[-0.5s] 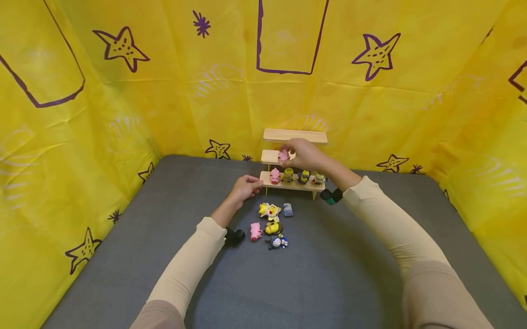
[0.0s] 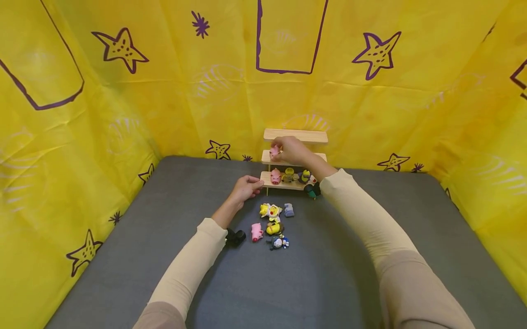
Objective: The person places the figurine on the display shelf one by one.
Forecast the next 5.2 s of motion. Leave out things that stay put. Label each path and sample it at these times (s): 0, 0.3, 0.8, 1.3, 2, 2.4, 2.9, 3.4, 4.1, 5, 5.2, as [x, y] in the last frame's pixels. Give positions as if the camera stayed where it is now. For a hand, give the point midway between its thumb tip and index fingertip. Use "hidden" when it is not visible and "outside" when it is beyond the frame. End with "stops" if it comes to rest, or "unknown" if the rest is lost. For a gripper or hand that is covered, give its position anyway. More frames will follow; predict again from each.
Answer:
small blue-gray figurine: [289, 210] [289, 210] [289, 210] [289, 210] [288, 210] [289, 210] [292, 209] [292, 211] [295, 202] [300, 176] [299, 171]
right hand: [269, 154] [269, 154] [275, 154] [285, 183] [283, 213] [281, 214] [284, 214] [290, 214] [293, 205] [297, 176] [297, 171]

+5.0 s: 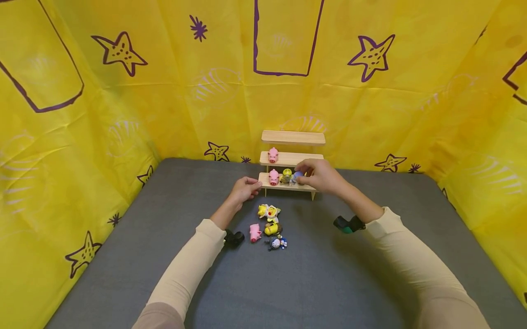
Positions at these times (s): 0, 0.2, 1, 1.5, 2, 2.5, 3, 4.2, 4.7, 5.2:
small blue-gray figurine: [296, 176] [296, 172] [293, 154] [287, 154] stops
yellow and black figurine: [273, 229] [273, 229] [273, 229] [273, 229] [273, 229] [273, 229] [273, 229] [271, 229] [270, 229] [277, 219]
right hand: [294, 177] [293, 172] [290, 153] [283, 152] [282, 152] [282, 147] [280, 167] [261, 228] [264, 235] [269, 220]

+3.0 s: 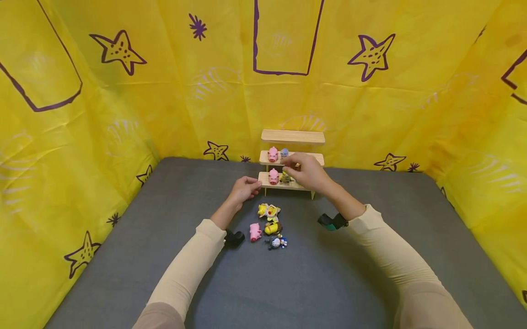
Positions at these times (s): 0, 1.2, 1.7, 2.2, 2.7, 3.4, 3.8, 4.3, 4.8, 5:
yellow and black figurine: [273, 228] [270, 229] [270, 229] [276, 219] [281, 225] [283, 224] [282, 224] [284, 220] [293, 196] [296, 188]
right hand: [279, 167] [260, 228] [263, 235] [268, 220] [275, 227] [280, 223] [278, 226] [281, 220] [291, 194] [294, 187]

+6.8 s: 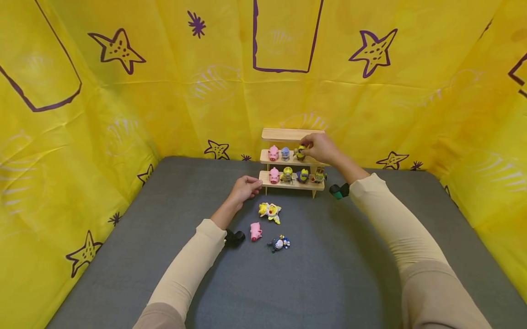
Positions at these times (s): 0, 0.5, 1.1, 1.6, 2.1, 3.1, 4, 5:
right hand: [298, 149] [297, 150] [300, 143] [290, 178] [275, 208] [270, 217] [278, 213] [276, 215]

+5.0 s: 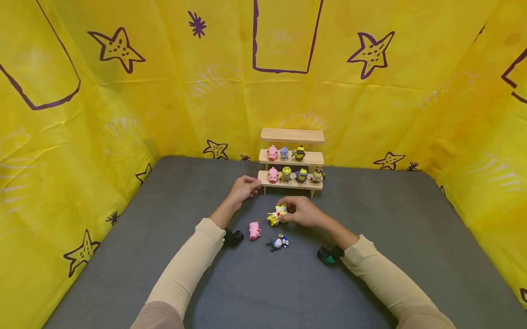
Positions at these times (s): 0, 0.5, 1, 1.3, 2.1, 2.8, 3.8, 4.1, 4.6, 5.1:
yellow and white winged figurine: [278, 215] [294, 188] [323, 152] [323, 149] [316, 148] stops
right hand: [275, 214] [292, 187] [318, 152] [319, 149] [315, 147] [313, 145] [317, 137] [308, 148] [281, 177] [257, 213]

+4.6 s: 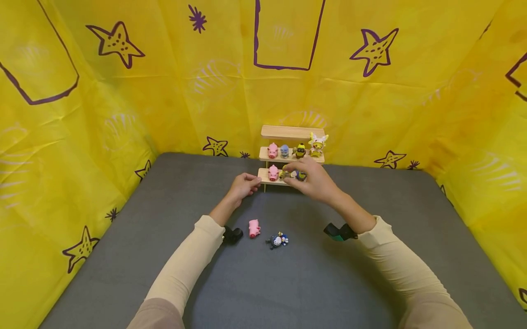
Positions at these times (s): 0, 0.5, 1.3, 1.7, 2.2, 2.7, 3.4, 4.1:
pink pig figurine: [254, 228] [254, 228] [254, 228] [253, 229] [253, 230] [258, 221] [270, 201] [281, 177]
right hand: [281, 176] [257, 211] [250, 230] [249, 230] [250, 232] [254, 224] [266, 203] [277, 178]

